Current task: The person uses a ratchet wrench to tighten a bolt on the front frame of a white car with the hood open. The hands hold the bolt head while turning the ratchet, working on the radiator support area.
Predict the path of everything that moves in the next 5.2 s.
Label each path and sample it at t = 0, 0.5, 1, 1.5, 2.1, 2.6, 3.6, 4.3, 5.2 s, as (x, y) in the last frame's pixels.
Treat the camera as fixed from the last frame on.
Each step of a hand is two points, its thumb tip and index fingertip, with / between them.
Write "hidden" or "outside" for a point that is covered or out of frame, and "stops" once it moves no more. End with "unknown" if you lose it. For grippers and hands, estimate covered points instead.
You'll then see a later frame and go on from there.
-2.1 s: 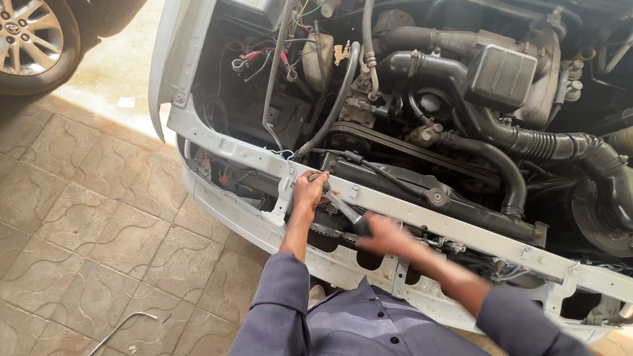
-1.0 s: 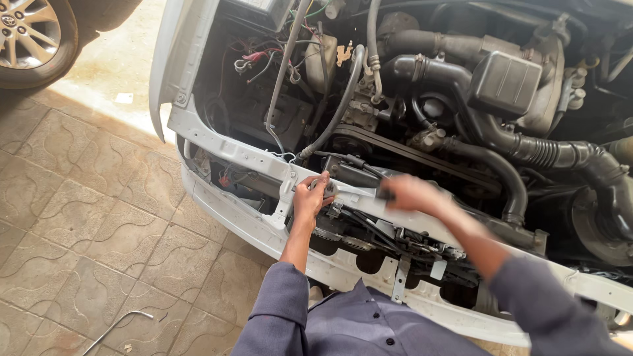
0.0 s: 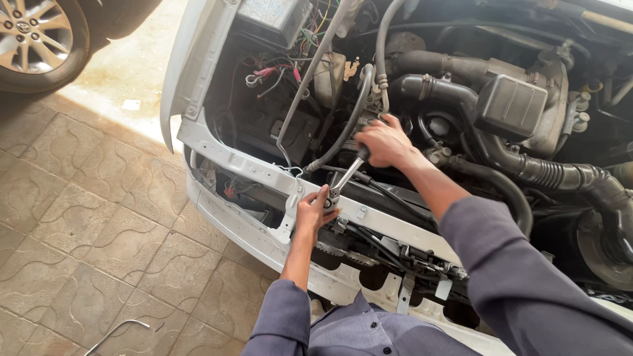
ratchet wrench with black handle: (353, 169) (337, 252) (362, 177) (356, 232) (372, 200) (371, 193) (365, 177) (362, 227) (345, 245)
left hand: (326, 185)/(332, 198) (341, 194)/(331, 203) (331, 189)/(331, 202) (337, 191)/(331, 199) (337, 191)/(333, 198) (333, 184)/(332, 198) (326, 185)/(332, 198) (332, 187)/(330, 196) (339, 188)/(334, 200)
right hand: (378, 157)/(364, 150) (331, 284)/(341, 273) (389, 171)/(379, 160) (380, 263)/(380, 242) (398, 208)/(397, 194) (397, 202)/(397, 188) (396, 170)/(383, 160) (386, 250)/(386, 231) (350, 281)/(362, 262)

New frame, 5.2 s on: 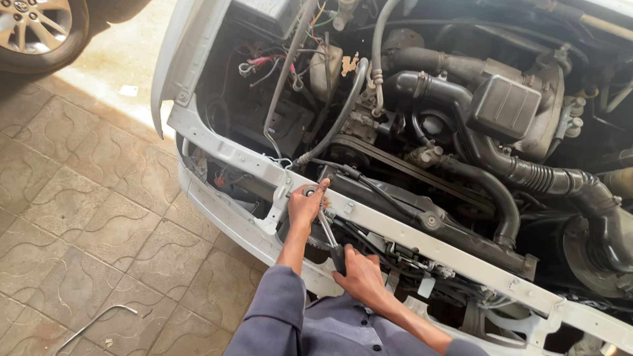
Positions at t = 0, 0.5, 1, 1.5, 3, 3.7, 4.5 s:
ratchet wrench with black handle: (330, 237) (350, 163) (351, 218) (360, 194) (359, 185) (353, 211) (331, 233)
left hand: (328, 181)/(323, 192) (310, 179)/(322, 187) (318, 181)/(319, 190) (317, 183)/(320, 188) (322, 187)/(324, 188) stops
right hand: (334, 274)/(347, 255) (380, 150)/(368, 140) (381, 242)/(381, 233) (392, 201)/(390, 187) (394, 181)/(384, 173) (382, 237)/(384, 221) (335, 273)/(350, 257)

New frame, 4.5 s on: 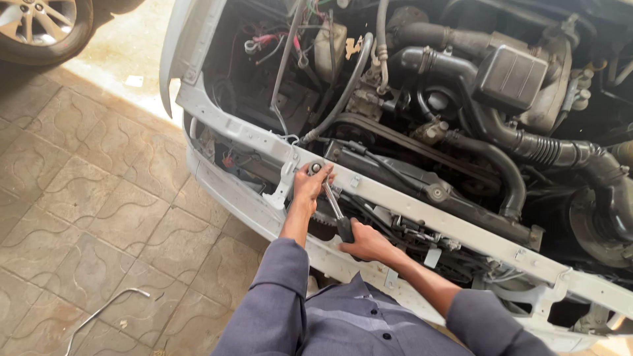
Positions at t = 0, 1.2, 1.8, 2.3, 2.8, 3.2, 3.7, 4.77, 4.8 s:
ratchet wrench with black handle: (336, 210) (340, 205) (361, 178) (332, 209) (361, 162) (336, 206) (353, 187) (355, 187) (359, 180)
left hand: (331, 165)/(327, 166) (330, 170)/(322, 162) (331, 162)/(316, 165) (316, 155)/(321, 166) (309, 155)/(322, 165) (305, 151)/(319, 166) stops
right hand: (341, 248)/(355, 234) (345, 242)/(356, 225) (388, 199)/(387, 182) (342, 249)/(350, 229) (391, 173)/(388, 151) (342, 243)/(353, 209) (369, 204)/(376, 183) (371, 204)/(378, 183) (376, 196)/(382, 174)

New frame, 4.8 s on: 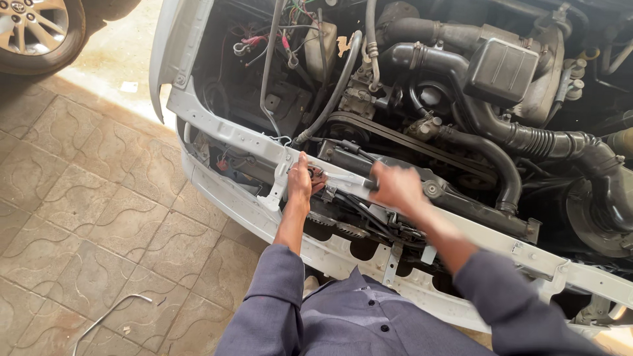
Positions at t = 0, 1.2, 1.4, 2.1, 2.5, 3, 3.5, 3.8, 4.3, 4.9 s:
ratchet wrench with black handle: (355, 180) (336, 205) (337, 201) (332, 210) (348, 194) (353, 189) (354, 194) (356, 150) (338, 208) (354, 148)
left hand: (301, 154)/(314, 163) (301, 152)/(314, 164) (306, 146)/(317, 166) (313, 145)/(322, 166) (298, 148)/(321, 161) (296, 148)/(321, 161) (298, 149)/(325, 162) stops
right hand: (372, 196)/(378, 174) (348, 230)/(354, 219) (349, 227)/(353, 218) (331, 236)/(337, 231) (358, 215)/(365, 202) (368, 214)/(372, 198) (367, 213)/(369, 201) (381, 152)/(373, 138) (342, 235)/(350, 221) (380, 148)/(371, 134)

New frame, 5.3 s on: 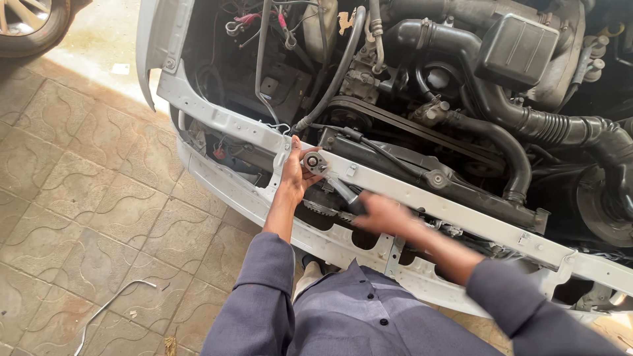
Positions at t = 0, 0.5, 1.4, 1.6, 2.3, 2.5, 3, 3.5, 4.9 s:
ratchet wrench with black handle: (345, 193) (352, 177) (328, 202) (347, 187) (348, 187) (327, 205) (358, 155) (357, 173) (330, 203)
right hand: (357, 223)/(364, 204) (373, 200)/(368, 175) (331, 233)/(337, 213) (362, 213)/(362, 190) (367, 210)/(369, 184) (326, 235)/(336, 211) (383, 164)/(379, 140) (375, 196)/(376, 176) (338, 236)/(343, 213)

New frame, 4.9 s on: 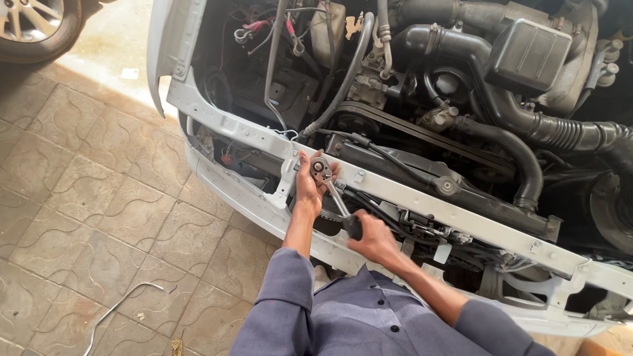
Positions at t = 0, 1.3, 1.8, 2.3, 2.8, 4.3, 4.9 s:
ratchet wrench with black handle: (341, 207) (343, 208) (367, 147) (368, 157) (350, 200) (365, 158) (363, 176)
right hand: (349, 241)/(354, 217) (347, 241)/(358, 220) (398, 147)/(389, 135) (400, 160)/(395, 152) (361, 231)/(366, 217) (387, 162)/(390, 150) (378, 190)/(390, 180)

